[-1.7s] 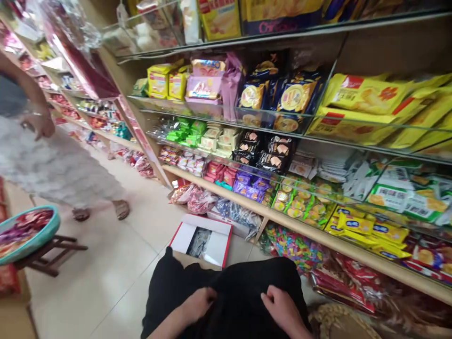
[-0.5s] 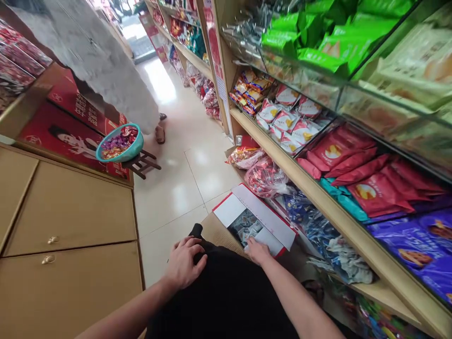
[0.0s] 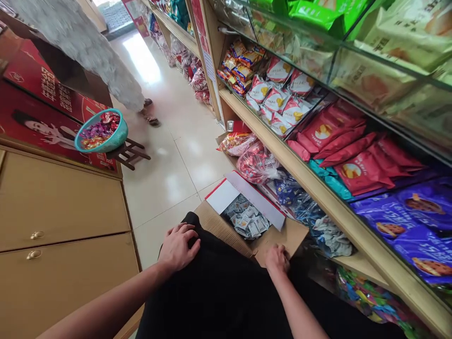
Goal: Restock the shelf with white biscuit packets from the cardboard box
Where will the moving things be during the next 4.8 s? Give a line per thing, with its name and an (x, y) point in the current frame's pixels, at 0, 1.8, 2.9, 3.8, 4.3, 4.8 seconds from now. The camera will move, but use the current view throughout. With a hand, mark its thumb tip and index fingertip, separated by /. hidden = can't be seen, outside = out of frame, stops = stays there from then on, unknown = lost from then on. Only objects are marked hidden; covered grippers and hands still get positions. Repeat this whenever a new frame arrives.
cardboard box of white biscuit packets: (249, 221) (236, 207) outside hidden hidden hidden
left hand: (198, 240)/(198, 239) (196, 231)/(199, 230) outside/(153, 295) outside unknown
right hand: (269, 253)/(275, 250) (250, 230)/(251, 233) outside unknown

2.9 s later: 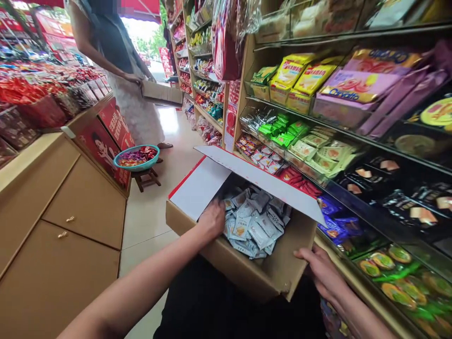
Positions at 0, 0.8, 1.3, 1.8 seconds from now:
cardboard box of white biscuit packets: (244, 224) (291, 261) (382, 304) (385, 324)
right hand: (294, 250)/(293, 245) outside/(380, 334) outside outside

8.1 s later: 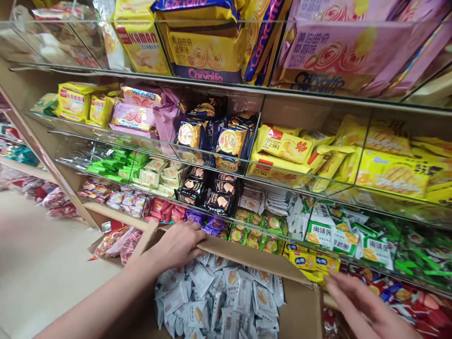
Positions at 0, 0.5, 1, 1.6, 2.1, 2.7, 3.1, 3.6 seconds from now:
cardboard box of white biscuit packets: (226, 294) (220, 271) (227, 277) (223, 281) (222, 282) (223, 289) (223, 326) (222, 301)
left hand: (202, 250)/(204, 243) (199, 224)/(193, 234) (196, 225)/(191, 235) (198, 225)/(192, 233) (196, 224)/(191, 232) (196, 225)/(192, 231) (200, 230)/(193, 234) (198, 228)/(191, 235)

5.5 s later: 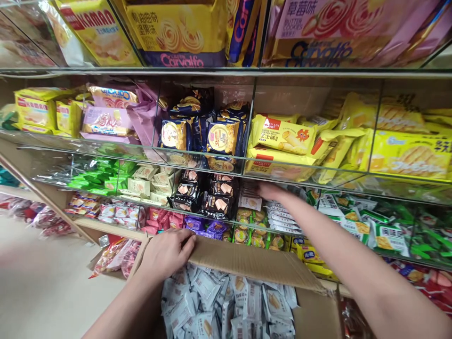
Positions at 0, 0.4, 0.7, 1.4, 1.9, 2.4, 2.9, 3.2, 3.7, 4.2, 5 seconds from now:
cardboard box of white biscuit packets: (232, 297) (231, 310) (231, 318) (233, 337) (233, 337) (229, 320) (226, 317) (226, 314) (222, 311) (224, 310) (225, 301)
white biscuit packet: hidden hidden (272, 196) (246, 240) (249, 259) (260, 205) (245, 208) (244, 209) (245, 206) (243, 203) hidden
left hand: (194, 236)/(190, 245) (195, 237)/(189, 245) (195, 238)/(189, 244) (252, 248)/(251, 236) (248, 247)/(248, 241) (238, 248)/(241, 248) (238, 258)/(242, 256) (237, 257)/(241, 256) (236, 257)/(239, 261) (234, 257)/(234, 265) (233, 254)/(231, 264)
right hand: (252, 190)/(252, 188) (272, 203)/(274, 200) (272, 194)/(275, 194) (257, 246)/(251, 230) (259, 259)/(253, 258) (269, 205)/(267, 202) (249, 217)/(253, 214) (247, 216)/(251, 215) (247, 210)/(249, 203) (245, 206)/(248, 203) (241, 212)/(253, 186)

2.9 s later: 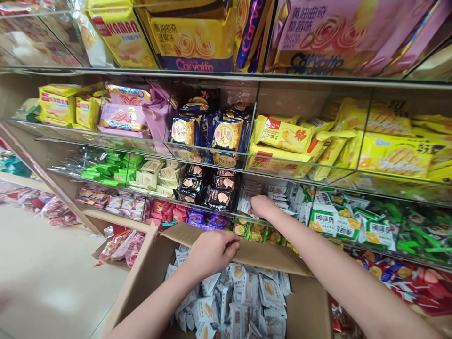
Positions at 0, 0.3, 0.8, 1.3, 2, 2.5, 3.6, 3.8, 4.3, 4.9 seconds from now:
cardboard box of white biscuit packets: (226, 292) (226, 290) (223, 287) (224, 286) (225, 279) (223, 288) (221, 290) (223, 295) (227, 290) (225, 276)
white biscuit packet: hidden hidden hidden hidden hidden hidden (275, 189) (267, 199) (262, 222) (246, 201)
left hand: (238, 244)/(241, 244) (237, 244)/(240, 244) (236, 244)/(238, 247) (234, 243)/(234, 251) (233, 240)/(231, 250) (234, 242)/(230, 250) (235, 243)/(232, 252) (235, 241)/(239, 233) (229, 214)/(229, 217) (216, 219)/(218, 222)
right hand: (249, 211)/(253, 209) (247, 211)/(251, 210) (248, 205)/(249, 199) (245, 202)/(249, 198) (241, 207)/(253, 183) (265, 192)/(266, 190) (275, 189)/(272, 186) (268, 202)/(263, 200) (271, 220)/(261, 217) (249, 202)/(251, 199)

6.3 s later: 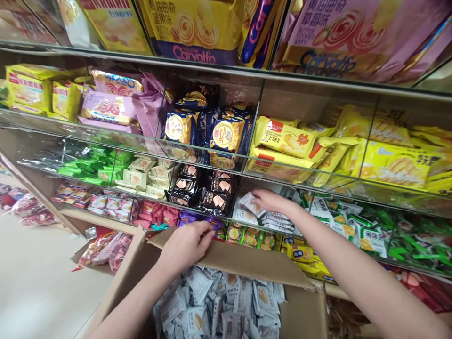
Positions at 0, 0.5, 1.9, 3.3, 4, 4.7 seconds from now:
cardboard box of white biscuit packets: (222, 296) (217, 303) (220, 310) (216, 334) stops
white biscuit packet: (251, 204) (242, 209) (249, 212) stops
pair of white biscuit packets: hidden hidden (270, 211) (244, 245) (252, 256) (253, 281)
left hand: (211, 231)/(212, 235) (211, 233)/(211, 237) (213, 235)/(212, 237) (248, 251)/(240, 227) (224, 241)/(236, 230) (257, 307)/(247, 258)
right hand: (251, 199)/(250, 199) (245, 221)/(248, 216) (274, 218)/(269, 208) (264, 248)/(259, 239) (277, 249)/(274, 243) (261, 288)/(254, 262)

